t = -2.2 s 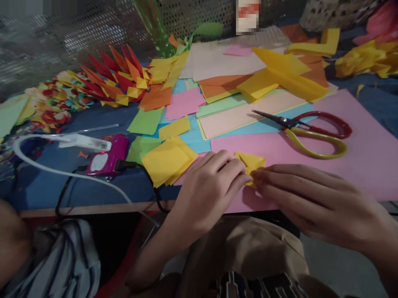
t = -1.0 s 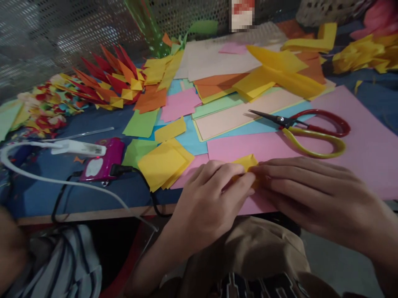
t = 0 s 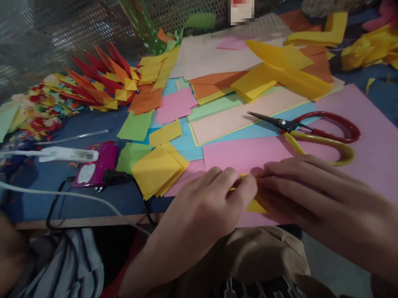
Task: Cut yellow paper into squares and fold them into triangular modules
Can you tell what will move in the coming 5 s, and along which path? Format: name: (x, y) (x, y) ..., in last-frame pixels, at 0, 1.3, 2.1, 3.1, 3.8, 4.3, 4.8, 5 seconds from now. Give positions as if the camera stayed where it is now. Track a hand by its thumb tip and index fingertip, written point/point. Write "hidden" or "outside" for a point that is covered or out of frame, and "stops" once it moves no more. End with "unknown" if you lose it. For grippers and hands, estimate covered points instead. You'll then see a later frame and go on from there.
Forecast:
yellow folded paper module: (256, 197) (254, 192) (245, 191) (246, 183) (250, 185) (249, 184) (249, 182) (245, 184)
left hand: (242, 191)/(245, 184) (235, 176)/(234, 187) (231, 186)/(249, 181) (239, 172)/(238, 176) (245, 163)/(244, 173) (243, 165)/(243, 172) (247, 160)/(252, 161) (239, 169)/(261, 172)
right hand: (276, 194)/(261, 190) (282, 204)/(256, 183) (264, 194)/(248, 182) (260, 197)/(252, 193) (260, 201)/(254, 191) (263, 196)/(254, 186) (258, 198)/(262, 184) (259, 194)/(260, 177)

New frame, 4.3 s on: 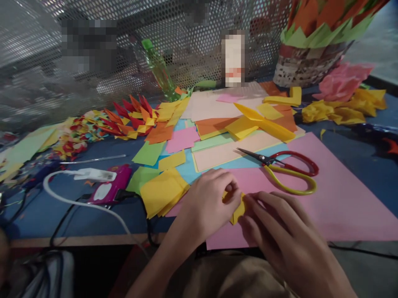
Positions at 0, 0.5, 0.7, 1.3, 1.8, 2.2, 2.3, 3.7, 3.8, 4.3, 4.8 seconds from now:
yellow folded paper module: (238, 207) (239, 205) (235, 207) (225, 215) (233, 219) (234, 217) (234, 217) (227, 216) (233, 218) (232, 223) (231, 220)
left hand: (234, 190)/(234, 197) (237, 186)/(241, 187) (230, 194)/(248, 197) (212, 202)/(224, 199) (230, 204)/(229, 209) (225, 197)/(227, 208) (225, 197)/(226, 208) (216, 200)/(232, 202) (220, 210)/(235, 210) (228, 218)/(226, 219) (220, 209)/(220, 215)
right hand: (250, 219)/(241, 208) (246, 221)/(248, 207) (246, 216)/(246, 201) (248, 227)/(235, 218) (250, 226)/(242, 221) (251, 226)/(242, 221) (252, 227)/(243, 222) (250, 220)/(240, 214) (256, 215)/(243, 214) (249, 243)/(241, 234) (246, 241)/(238, 233)

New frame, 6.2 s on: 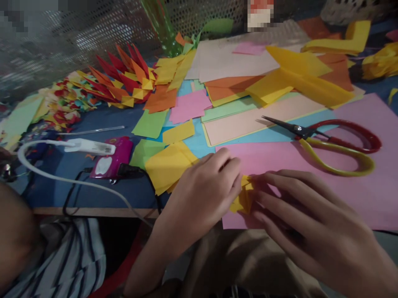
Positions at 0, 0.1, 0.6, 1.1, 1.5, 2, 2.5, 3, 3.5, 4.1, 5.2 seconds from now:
yellow folded paper module: (244, 195) (243, 195) (245, 197) (245, 196) (237, 191) (235, 184) (240, 180) (247, 186) (254, 190) (251, 193) (255, 197)
left hand: (236, 174)/(234, 182) (236, 177)/(235, 184) (233, 174)/(234, 182) (234, 173)/(235, 180) (224, 188)/(240, 187) (230, 170)/(240, 163) (231, 173)/(235, 170) (238, 187)/(243, 185) (246, 201)/(245, 195) (268, 242)/(260, 202) (249, 203)/(247, 202)
right hand: (264, 211)/(253, 198) (266, 206)/(254, 190) (267, 206)/(250, 187) (263, 203)/(249, 183) (253, 202)/(249, 184) (254, 181)/(244, 174) (254, 176)/(244, 166) (263, 176)/(259, 177) (282, 185)/(259, 187) (296, 204)/(260, 198) (271, 202)/(260, 203)

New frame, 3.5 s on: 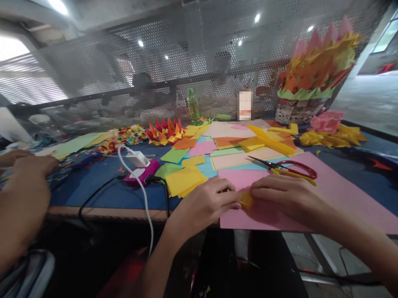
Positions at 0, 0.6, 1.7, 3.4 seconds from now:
left hand: (240, 205)/(239, 203) (259, 240)/(250, 205) (242, 203)/(240, 206) (244, 212)/(241, 209)
right hand: (265, 195)/(250, 198) (277, 210)/(249, 200) (257, 203)/(250, 207) unknown

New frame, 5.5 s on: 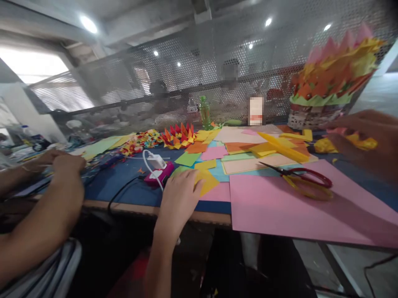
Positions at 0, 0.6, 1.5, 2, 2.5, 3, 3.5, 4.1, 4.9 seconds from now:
yellow paper square: (205, 180) (238, 191) (257, 213) (252, 189) (256, 188) (257, 188) (259, 189) (258, 189) (252, 189)
left hand: (201, 181)/(201, 177) (238, 200)/(239, 193) (249, 210)/(244, 198) (243, 178)/(247, 179) (257, 200)/(259, 180) (257, 194)/(254, 185) (251, 191)/(255, 195) (250, 191)/(251, 194) (243, 184)/(238, 182)
right hand: (326, 142)/(316, 133) (278, 210)/(261, 198) (275, 224)/(264, 218) (253, 180)/(251, 171) (259, 183)/(255, 172) (263, 197)/(257, 187) (264, 195)/(260, 187) (266, 194)/(263, 188) (266, 191)/(267, 186)

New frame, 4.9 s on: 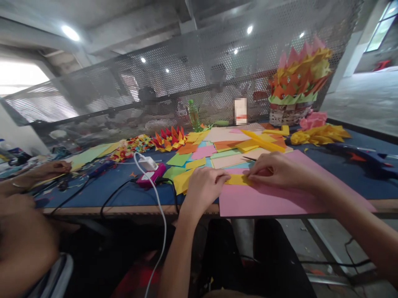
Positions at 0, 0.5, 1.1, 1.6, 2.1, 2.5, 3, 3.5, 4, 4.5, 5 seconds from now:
yellow paper square: (236, 180) (234, 177) (240, 182) (242, 175) (243, 181) (243, 180) (245, 179) (244, 179) (241, 180) (255, 193) (256, 194)
left hand: (228, 176)/(225, 176) (223, 170)/(227, 171) (242, 189)/(243, 175) (239, 187)/(240, 185) (240, 190)/(236, 193) (238, 184)/(236, 189) (238, 184)/(235, 188) (239, 185)/(237, 185) (222, 192)/(238, 196) (248, 180)/(252, 175) (250, 179)/(251, 174)
right hand: (248, 179)/(249, 176) (246, 183)/(246, 175) (246, 181)/(243, 174) (245, 175)/(243, 166) (265, 195)/(249, 197) (268, 193)/(248, 193) (269, 201)/(245, 194) (267, 199)/(244, 198) (264, 200)/(245, 197) (263, 191)/(266, 193) (264, 190)/(263, 194)

